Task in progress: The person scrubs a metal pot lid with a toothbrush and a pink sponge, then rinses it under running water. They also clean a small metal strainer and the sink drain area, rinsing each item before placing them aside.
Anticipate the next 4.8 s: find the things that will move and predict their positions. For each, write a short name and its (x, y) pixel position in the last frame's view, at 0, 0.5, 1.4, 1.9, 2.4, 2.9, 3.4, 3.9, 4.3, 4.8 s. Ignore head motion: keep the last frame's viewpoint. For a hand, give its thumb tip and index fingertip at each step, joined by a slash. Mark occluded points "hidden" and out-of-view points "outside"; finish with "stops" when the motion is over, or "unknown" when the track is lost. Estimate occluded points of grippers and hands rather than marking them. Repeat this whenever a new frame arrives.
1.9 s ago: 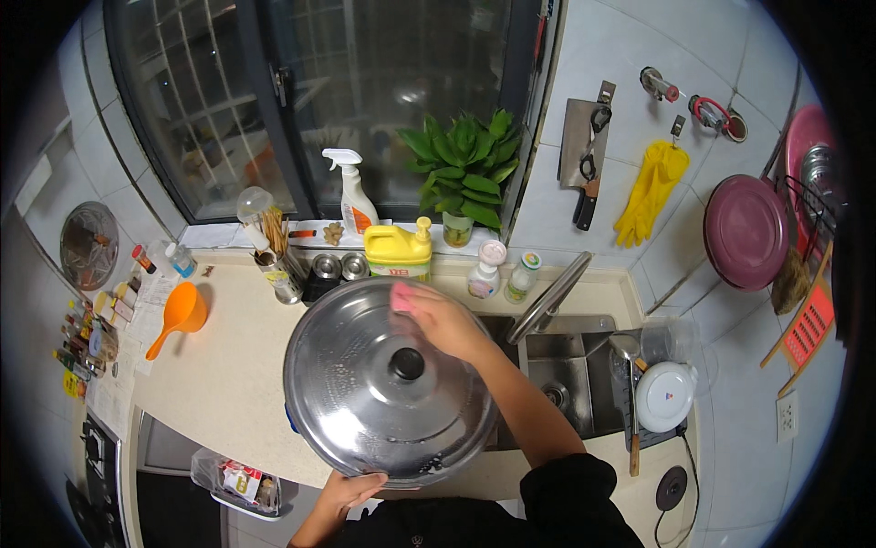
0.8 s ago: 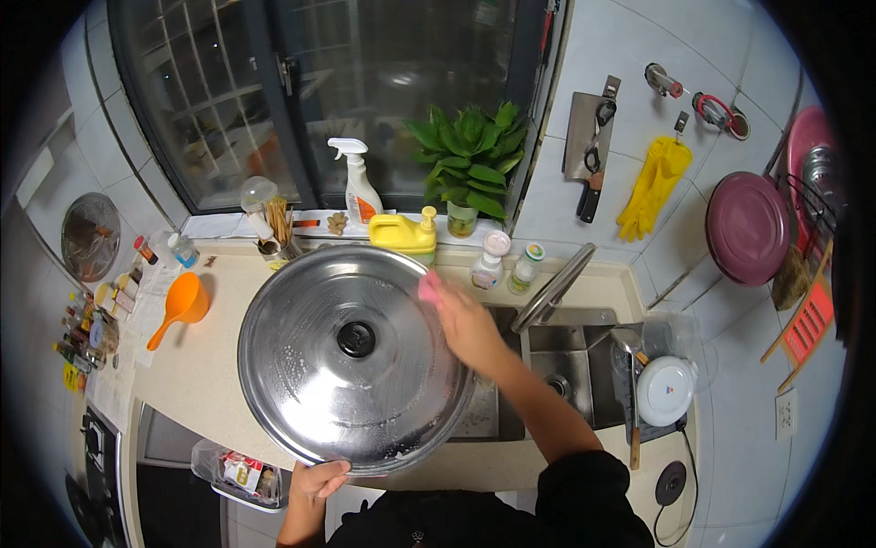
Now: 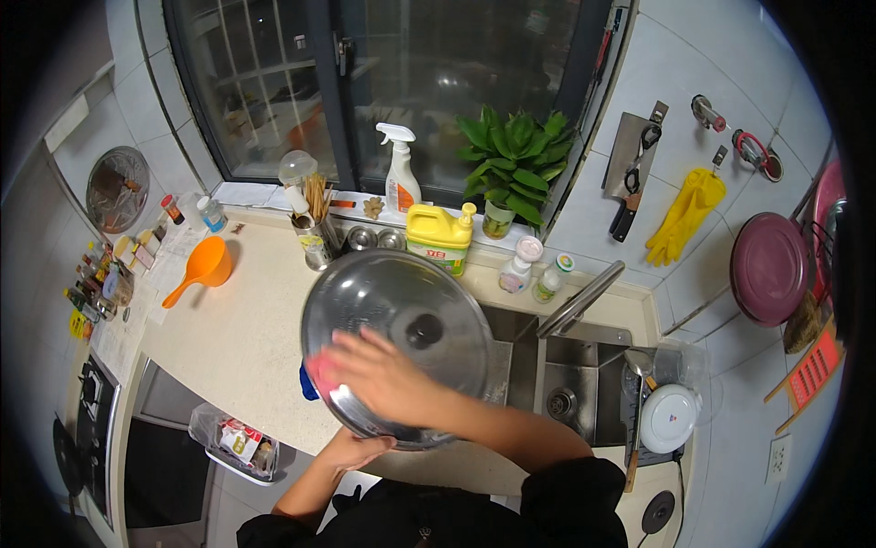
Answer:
large metal pot lid: (400, 345) (402, 337) (416, 347) (396, 322) (350, 279) (366, 272) (369, 280) (382, 270) (399, 272) (391, 286)
pink sponge: (323, 370) (358, 411) (333, 347) (400, 211) (376, 395) (341, 393) (366, 396) (349, 402) (374, 360) (470, 297)
left hand: (388, 444)/(391, 419) (368, 433)/(380, 397) (407, 439)/(406, 429) (333, 406)/(328, 360) (305, 374)/(290, 326) (318, 376)/(306, 327) (310, 369)/(310, 334) (327, 375)/(320, 329) (337, 381)/(325, 325) (334, 396)/(329, 343)
right hand: (357, 380)/(337, 368) (379, 431)/(360, 416) (353, 348)/(336, 335) (408, 233)/(403, 220) (383, 407)/(369, 392) (358, 405)/(346, 382) (383, 415)/(368, 390) (372, 417)/(358, 386) (399, 378)/(389, 349) (462, 319)/(467, 297)

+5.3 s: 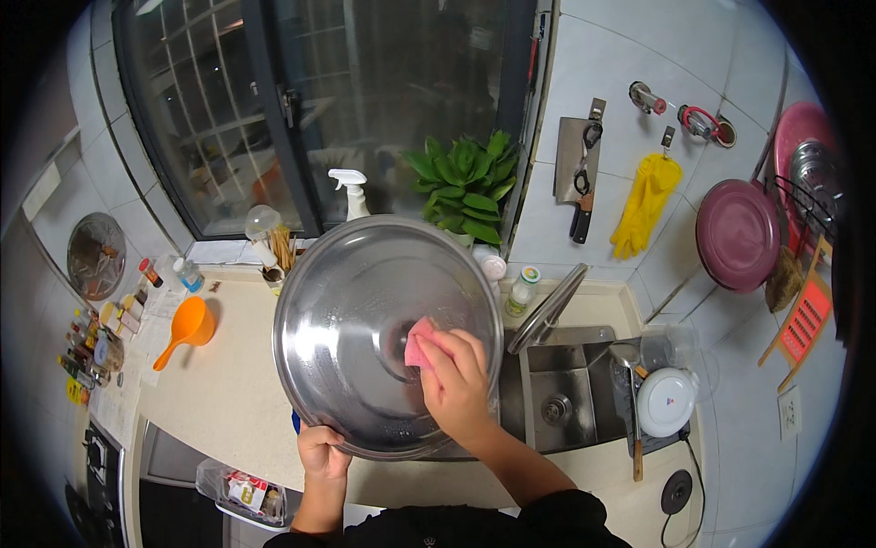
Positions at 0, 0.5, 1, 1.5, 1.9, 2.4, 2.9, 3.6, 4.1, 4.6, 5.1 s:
large metal pot lid: (389, 337) (399, 341) (388, 352) (371, 329) (394, 361) (363, 365) (364, 388) (403, 388) (380, 362) (369, 378) (414, 358)
pink sponge: (420, 342) (379, 281) (399, 236) (456, 374) (435, 364) (408, 351) (382, 338) (307, 404) (317, 383) (329, 427) (338, 452)
left hand: (336, 436)/(325, 386) (338, 448)/(327, 395) (325, 449)/(316, 397) (300, 435)/(305, 414) (351, 456)/(366, 454) (297, 440)/(296, 410) (340, 465)/(338, 445) (372, 461)/(367, 433) (370, 446)/(361, 413) (378, 440)/(363, 410) (313, 420)/(344, 410)
right hand: (430, 365)/(425, 341) (395, 311)/(386, 290) (414, 254)/(405, 245) (472, 352)/(449, 355) (519, 351)/(496, 345) (462, 386)/(458, 363) (398, 341)/(395, 319) (328, 386)/(315, 387) (329, 393)/(315, 374) (340, 432)/(324, 413) (354, 464)/(338, 450)

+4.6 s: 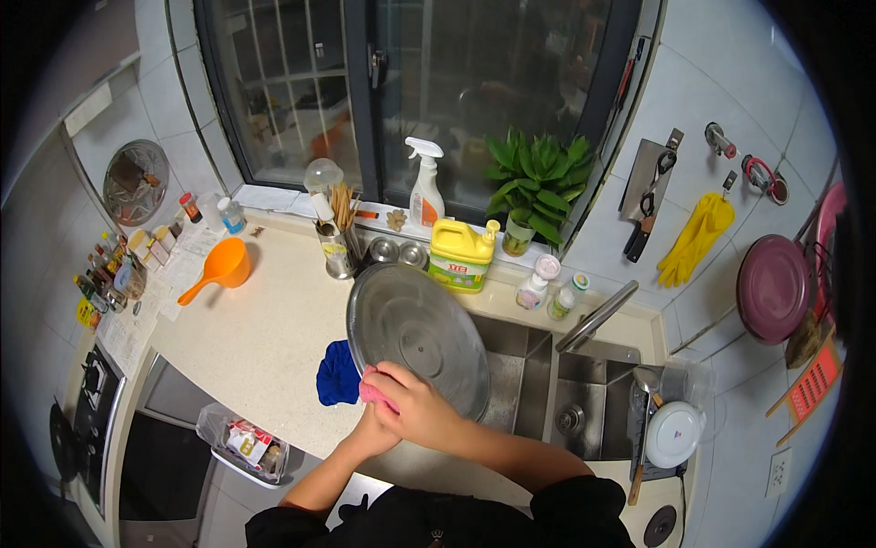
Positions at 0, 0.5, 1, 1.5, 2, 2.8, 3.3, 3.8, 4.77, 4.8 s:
large metal pot lid: (419, 349) (468, 338) (401, 330) (372, 314) (444, 351) (453, 342) (405, 332) (416, 351) (410, 379) (411, 381)
pink sponge: (374, 392) (375, 419) (438, 419) (487, 345) (385, 271) (399, 275) (448, 346) (415, 359) (444, 420) (429, 430)
left hand: (413, 413)/(406, 380) (353, 382)/(387, 378) (361, 407)/(373, 399) (380, 416)/(372, 398) (421, 440)/(424, 427) (411, 426)/(409, 404) (384, 419)/(381, 395) (384, 428)/(381, 413) (374, 432)/(370, 413) (377, 429)/(371, 411)
right hand: (382, 399)/(371, 377) (388, 434)/(376, 417) (451, 432)/(441, 418) (484, 344)/(498, 326) (398, 293)/(393, 286) (404, 312)/(387, 295) (447, 378)/(431, 362) (435, 365)/(420, 348) (456, 421)/(447, 407) (441, 435)/(431, 420)

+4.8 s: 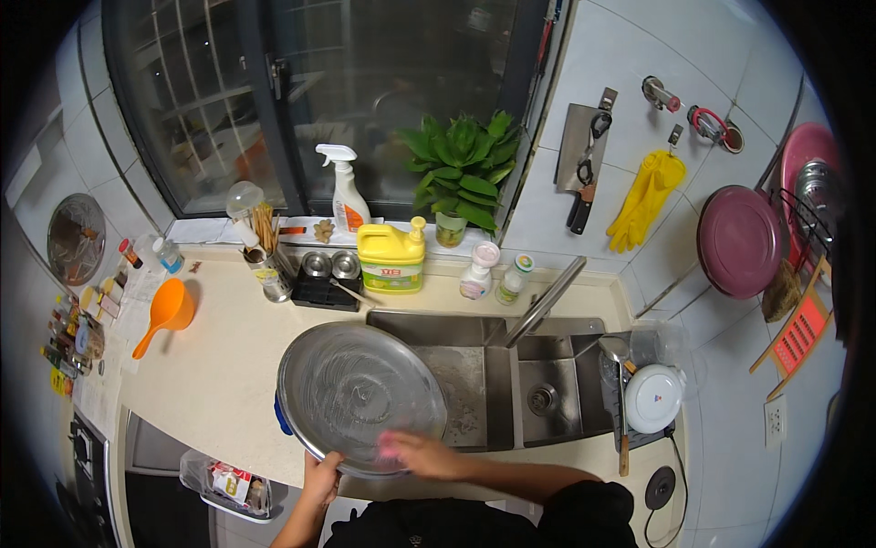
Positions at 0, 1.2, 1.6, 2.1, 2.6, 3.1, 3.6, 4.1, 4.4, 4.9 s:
large metal pot lid: (363, 399) (376, 397) (401, 396) (410, 402) (415, 398) (419, 390) (423, 388) stops
pink sponge: (391, 445) (482, 414) (515, 406) (541, 391) (559, 374) (560, 373) (501, 394) (560, 377) hidden hidden
left hand: (339, 454)/(330, 436) (327, 436)/(320, 418) (358, 422)/(351, 406) (371, 418)/(360, 406) (375, 401)/(364, 398) (376, 397)/(370, 394) (384, 390)/(372, 388) (381, 398)/(371, 391) (381, 395)/(372, 391) (383, 390)/(368, 388)
right hand: (405, 448)/(391, 434) (480, 424)/(480, 417) (517, 415)/(521, 406) (538, 395)/(553, 391) (559, 378)/(558, 378) (545, 376)/(551, 369) (501, 394)/(499, 391) (555, 386)/(557, 380) (558, 428)/(561, 429) (541, 443)/(544, 446)

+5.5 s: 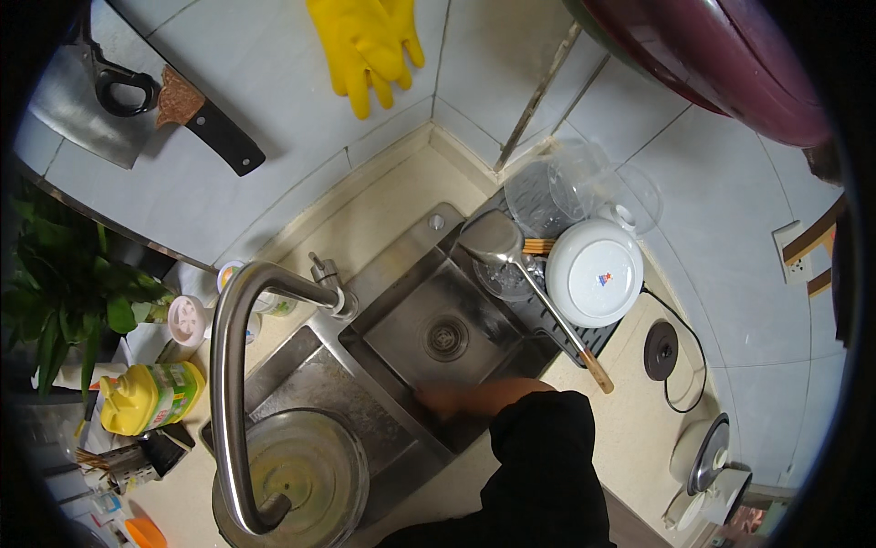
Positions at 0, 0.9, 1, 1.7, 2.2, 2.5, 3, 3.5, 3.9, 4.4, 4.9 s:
large metal pot lid: (290, 485) (287, 488) (288, 490) (291, 484) (285, 486) (291, 483) (303, 482) (313, 482) (315, 491) (315, 464) (333, 425)
pink sponge: hidden (380, 363) (401, 385) (350, 339) (414, 302) (418, 355) (416, 339) (414, 322) (421, 363) (439, 372) (440, 355)
left hand: outside/(268, 541) outside/(267, 544) outside/(265, 541) outside/(261, 536) outside/(265, 545) outside/(263, 535) (279, 543)/(276, 526) (293, 540)/(286, 522) outside/(301, 529) (318, 517)/(312, 502) (335, 481)/(335, 473)
right hand: (422, 402)/(419, 396) (371, 364)/(375, 370) (387, 376)/(392, 383) (353, 345)/(353, 341) (413, 307)/(412, 302) (427, 360)/(422, 352) (455, 362)/(458, 352) (406, 322)/(410, 316) (415, 365)/(419, 360) (425, 373)/(435, 366) (432, 362)/(438, 349)

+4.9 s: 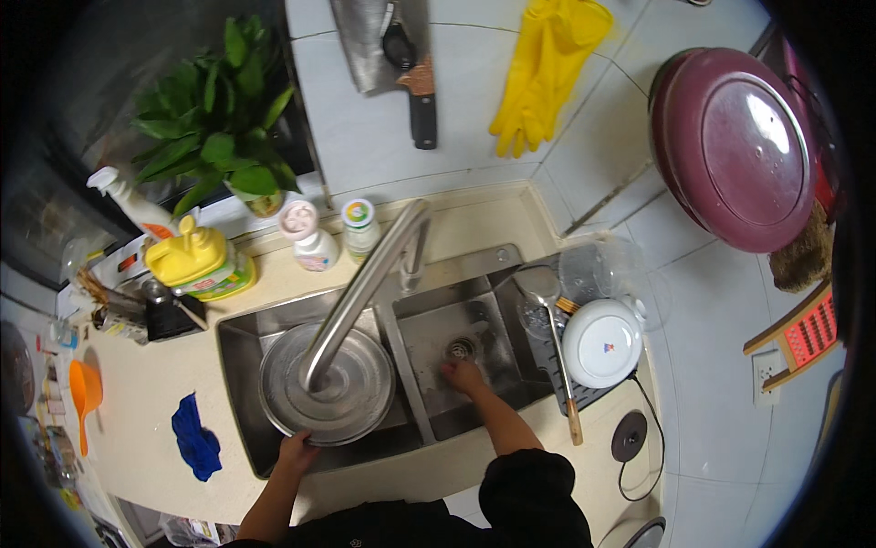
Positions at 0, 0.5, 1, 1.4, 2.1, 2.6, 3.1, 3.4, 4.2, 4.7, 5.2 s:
pink sponge: (449, 369) (440, 374) (444, 375) (465, 389) (327, 416) (264, 462) (305, 408) (314, 406) (324, 385) (347, 400) (347, 400)
small metal drain strainer: (460, 352) (460, 352) (461, 354) (450, 357) (266, 460) (243, 477) (247, 470) (241, 462) (229, 449) (250, 455) (225, 442)
left hand: (305, 430)/(307, 424) (307, 435)/(311, 437) (301, 431)/(304, 429) (304, 427)/(308, 420) (287, 446)/(292, 437) (279, 452)/(280, 440) (263, 451)/(266, 438) (247, 437)/(254, 426) (233, 434)/(241, 425) (246, 437)/(261, 425) (227, 424)/(245, 416)
right hand: (441, 370)/(449, 363) (431, 370)/(440, 369) (439, 366)/(450, 363) (464, 378)/(458, 371) (319, 426)/(308, 411) (271, 457)/(256, 453) (290, 402)/(286, 407) (307, 413)/(307, 412) (310, 400)/(314, 391) (283, 377)/(282, 368) (215, 323)/(220, 318)

